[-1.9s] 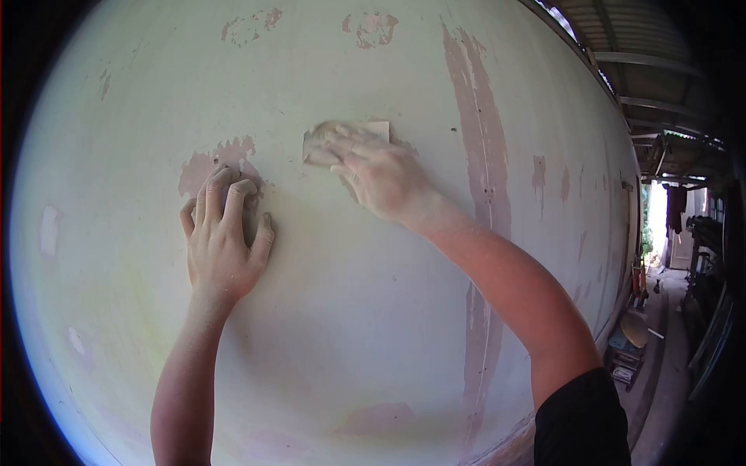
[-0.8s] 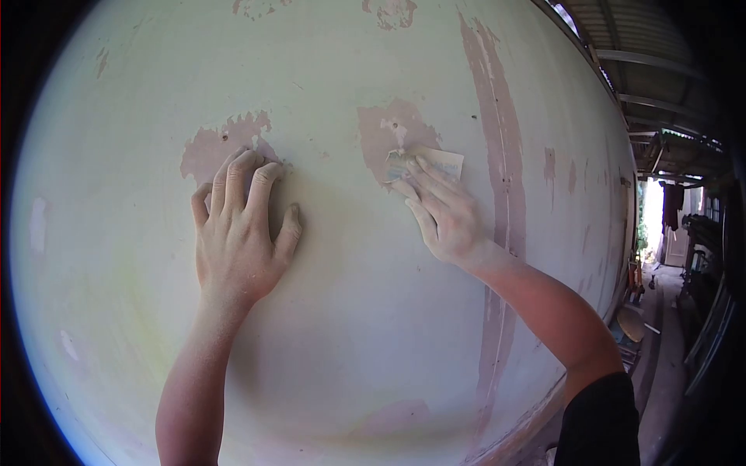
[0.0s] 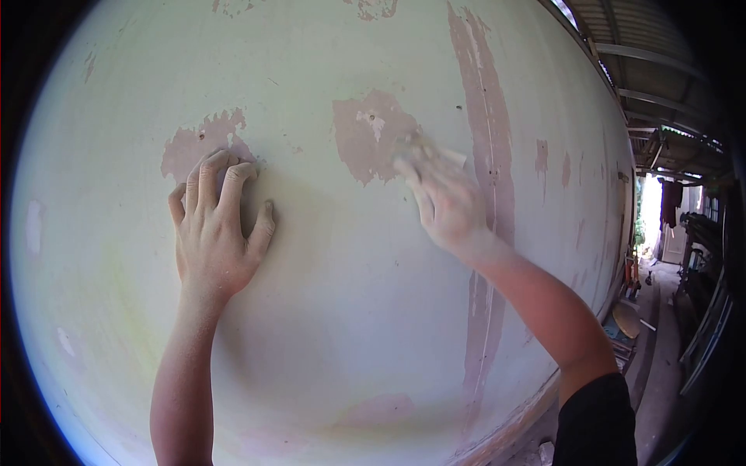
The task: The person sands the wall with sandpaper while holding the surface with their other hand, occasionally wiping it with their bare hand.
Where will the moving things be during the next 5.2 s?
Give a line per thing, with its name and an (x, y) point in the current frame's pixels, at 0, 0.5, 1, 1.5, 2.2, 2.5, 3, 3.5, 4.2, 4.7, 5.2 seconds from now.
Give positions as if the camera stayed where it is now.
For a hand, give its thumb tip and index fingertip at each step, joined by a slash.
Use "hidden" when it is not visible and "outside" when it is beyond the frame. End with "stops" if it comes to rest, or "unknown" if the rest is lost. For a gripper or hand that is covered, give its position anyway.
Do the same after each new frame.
folded piece of sandpaper: (429, 158) (440, 157) (445, 107) (447, 140) (442, 102) (418, 199) (452, 121) (448, 93) (397, 181) (401, 180) (407, 121)
left hand: (258, 208)/(246, 172) (256, 203)/(246, 171) (256, 208)/(245, 175) (262, 207)/(249, 173) (260, 210)/(249, 175) (258, 210)/(249, 178) (261, 212)/(248, 181) (255, 204)/(246, 183) (253, 195)/(239, 186) (259, 199)/(248, 188) (263, 208)/(253, 186)
right hand: (416, 178)/(406, 168) (429, 182)/(419, 165) (428, 125)/(427, 111) (432, 162)/(422, 143) (431, 131)/(422, 121) (409, 224)/(401, 200) (430, 134)/(423, 120) (440, 109)/(443, 121) (380, 213)/(378, 187) (357, 202)/(346, 167) (395, 131)/(388, 109)

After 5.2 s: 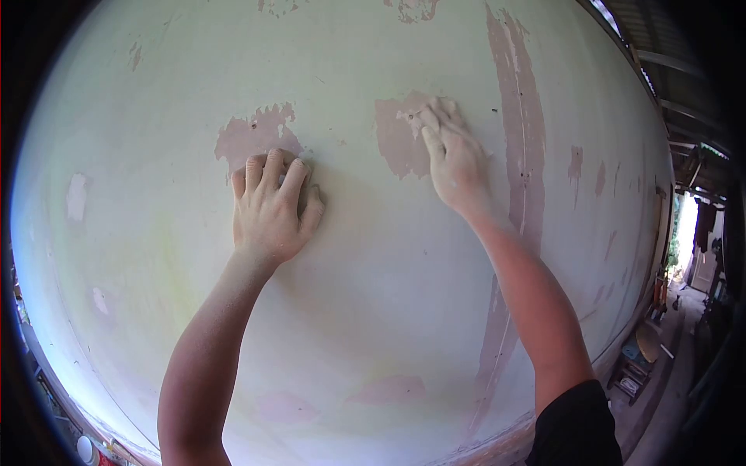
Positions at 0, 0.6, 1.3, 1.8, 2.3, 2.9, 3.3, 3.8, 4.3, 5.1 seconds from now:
folded piece of sandpaper: (443, 122) (426, 140) (403, 135) (397, 154) (345, 240) (301, 142) (324, 79) (332, 71) (333, 65) (329, 99)
left hand: (308, 192)/(300, 173) (314, 196)/(307, 185) (315, 204)/(309, 189) (271, 198)/(268, 144) (245, 194)/(246, 141) (234, 194)/(232, 148) (231, 193)/(222, 153) (218, 186)/(213, 153) (199, 198)/(194, 169) (213, 198)/(195, 169)
right hand: (431, 131)/(426, 110) (399, 160)/(392, 142) (375, 154)/(373, 137) (375, 166)/(369, 148) (327, 263)/(315, 241) (271, 172)/(262, 158) (295, 98)/(283, 90) (302, 89)/(297, 80) (296, 83)/(294, 72) (294, 132)/(286, 117)

